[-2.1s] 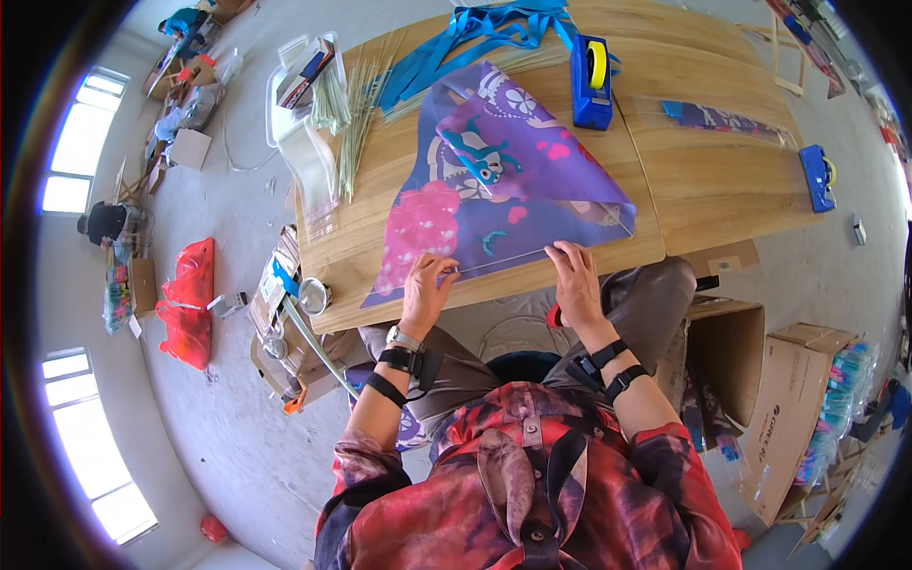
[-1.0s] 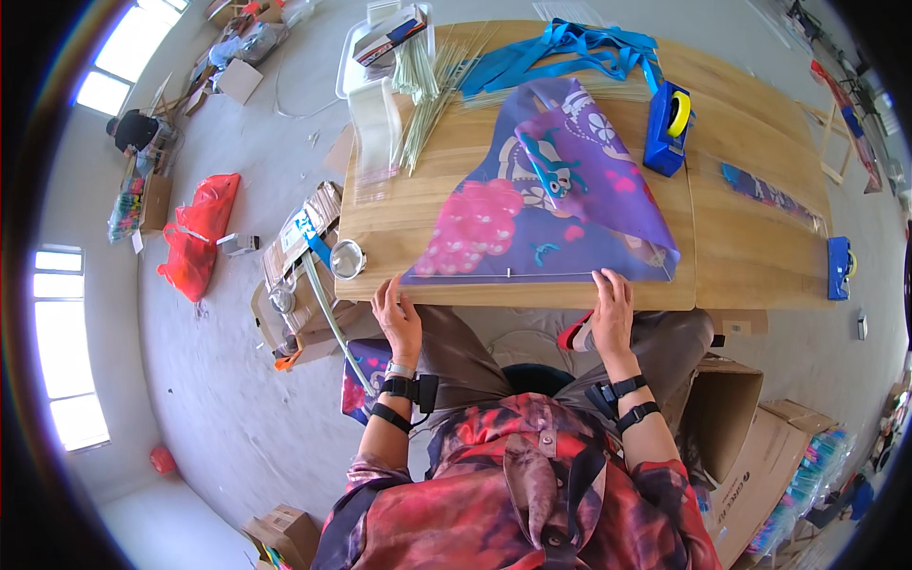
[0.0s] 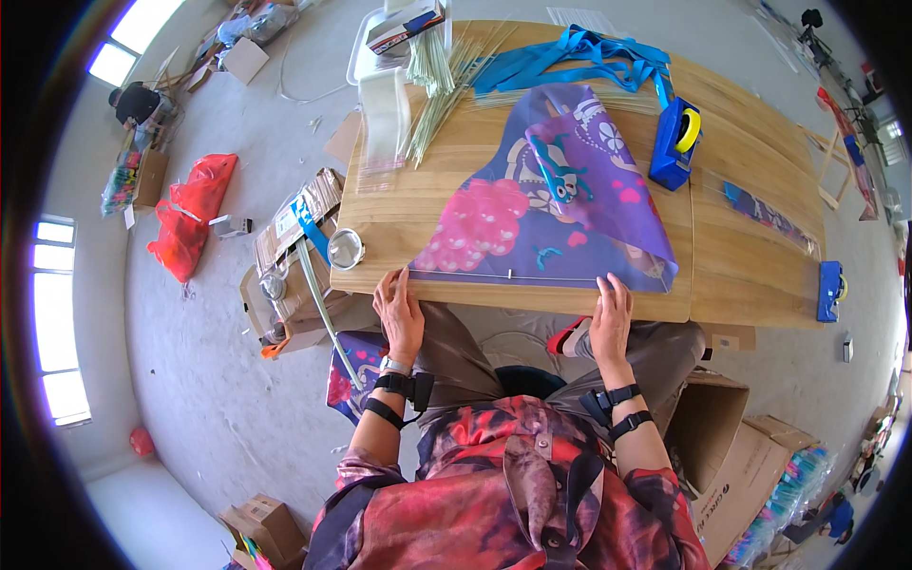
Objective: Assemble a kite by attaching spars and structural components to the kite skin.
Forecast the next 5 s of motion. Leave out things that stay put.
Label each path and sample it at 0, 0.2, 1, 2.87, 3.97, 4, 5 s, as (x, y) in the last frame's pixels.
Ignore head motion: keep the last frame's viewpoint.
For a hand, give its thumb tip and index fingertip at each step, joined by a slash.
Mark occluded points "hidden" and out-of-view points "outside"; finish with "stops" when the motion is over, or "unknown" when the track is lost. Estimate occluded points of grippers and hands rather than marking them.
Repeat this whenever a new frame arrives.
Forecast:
long clear tape strip: hidden hidden hidden (657, 174) hidden hidden (502, 281)
right hand: (602, 300)/(602, 279) (601, 300)/(602, 278) (602, 298)/(603, 277) (624, 375)/(618, 374) (611, 325)/(614, 320) (608, 324)/(611, 319) (610, 289)/(610, 290)

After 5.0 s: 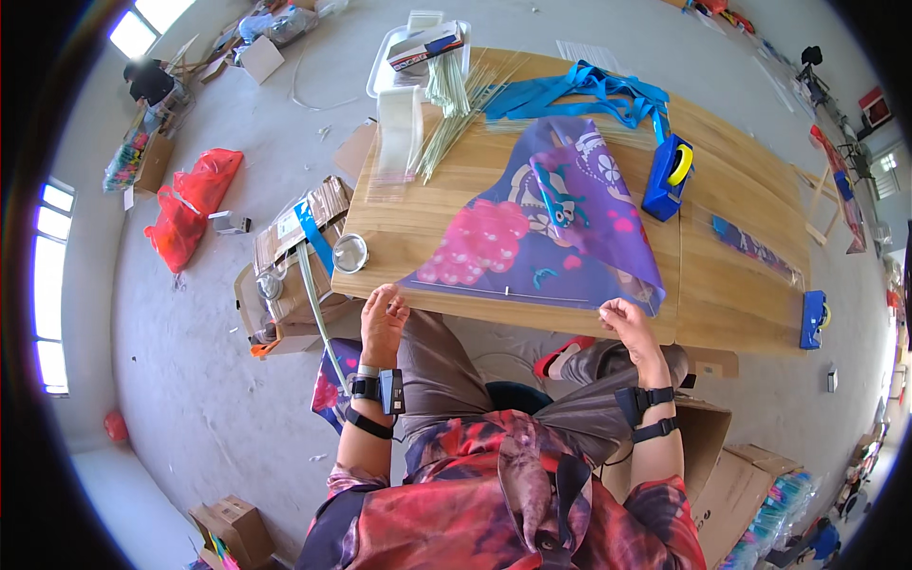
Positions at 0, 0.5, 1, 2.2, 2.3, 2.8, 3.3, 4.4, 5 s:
right hand: (599, 311)/(599, 313) (603, 303)/(604, 303) (603, 304)/(605, 303) (597, 304)/(608, 295) (597, 304)/(608, 294) unknown

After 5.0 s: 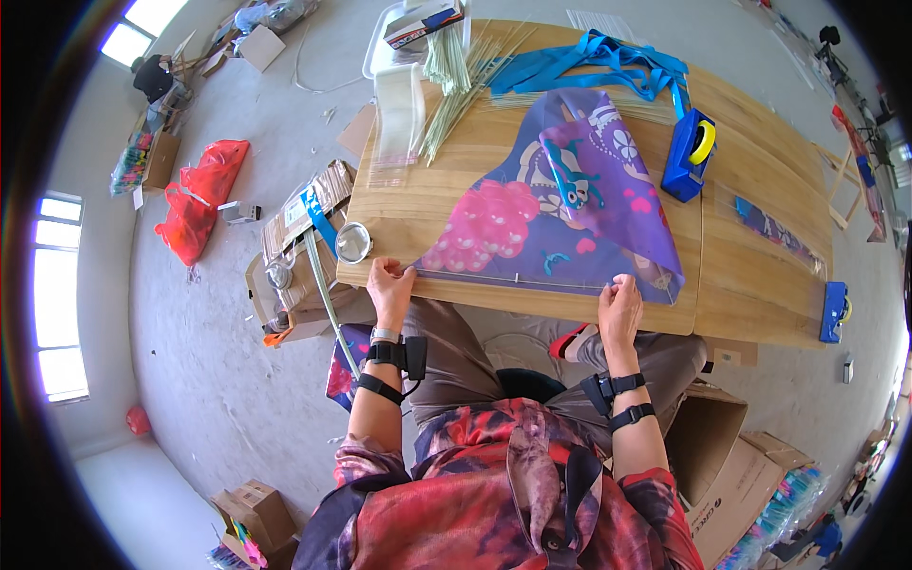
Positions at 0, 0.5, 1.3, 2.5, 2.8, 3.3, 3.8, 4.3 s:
left hand: (410, 268)/(396, 264) (426, 289)/(418, 258) (444, 308)/(433, 266) (468, 310)/(466, 268) (498, 312)/(515, 278) (471, 305)/(490, 279) (403, 297)/(414, 269) (429, 299)/(425, 275)
right hand: (608, 289)/(616, 281) (608, 288)/(615, 281) (609, 288)/(617, 281) (580, 293)/(577, 277) (536, 303)/(526, 280) (556, 308)/(540, 287) (618, 317)/(612, 294) (615, 313)/(610, 291)

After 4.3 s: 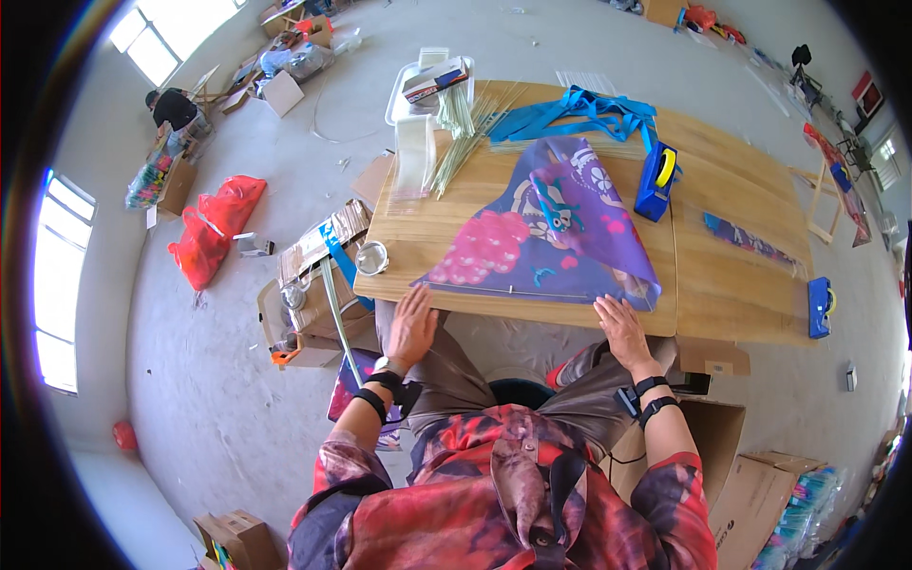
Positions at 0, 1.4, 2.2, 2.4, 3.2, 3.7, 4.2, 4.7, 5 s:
left hand: (435, 312)/(432, 291) (459, 306)/(431, 281) (504, 316)/(501, 285) (503, 320)/(506, 291) (500, 325)/(504, 294) (483, 305)/(484, 290) stops
right hand: (603, 324)/(597, 304) (603, 318)/(598, 298) (598, 313)/(597, 297) (560, 314)/(557, 291) (538, 323)/(537, 297) (648, 269)/(652, 257) (667, 205)/(668, 209) (667, 205)/(665, 209) (661, 219)/(661, 225)

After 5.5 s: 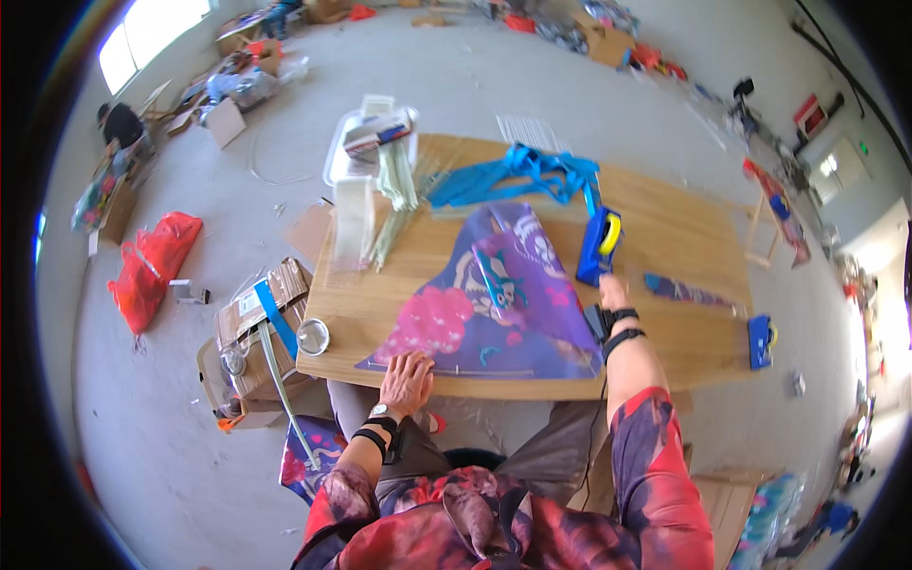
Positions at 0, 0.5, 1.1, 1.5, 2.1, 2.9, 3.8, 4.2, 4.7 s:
short clear tape piece: (556, 300) (505, 332) (459, 374) (459, 374) (459, 371) (459, 372) (461, 370) (457, 372) hidden
left hand: (431, 376)/(430, 361) (425, 382)/(426, 364) (438, 407)/(440, 381) (437, 406)/(440, 381) (445, 407)/(450, 381) (448, 406)/(456, 380) (452, 406)/(456, 381) (453, 407)/(457, 381) (440, 407)/(446, 384)
right hand: (595, 277)/(595, 281) (511, 330)/(501, 336) (474, 371)/(461, 378) (475, 370)/(461, 377) (473, 370)/(460, 376) (471, 371)/(460, 376) (461, 366)/(467, 359) (455, 369)/(469, 360) (476, 363)/(475, 357)

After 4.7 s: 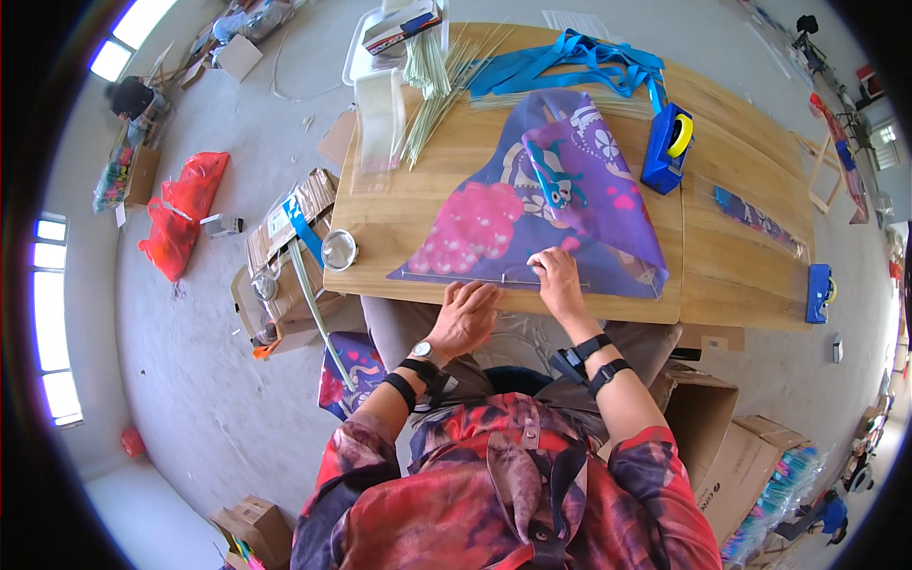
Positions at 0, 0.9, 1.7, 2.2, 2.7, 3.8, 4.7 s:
short clear tape piece: hidden hidden (673, 182) (609, 195) (499, 278) stops
left hand: (490, 315)/(499, 291) (451, 280)/(448, 260) (452, 279)/(449, 259) (451, 282)/(447, 261) (471, 316)/(477, 283) (482, 316)/(492, 286) (493, 316)/(497, 285)
right hand: (535, 268)/(535, 261) (675, 170)/(673, 173) (668, 182)/(670, 188) (617, 194)/(611, 196) (513, 273)/(501, 281) (511, 276)/(499, 280) (493, 270)/(510, 262)

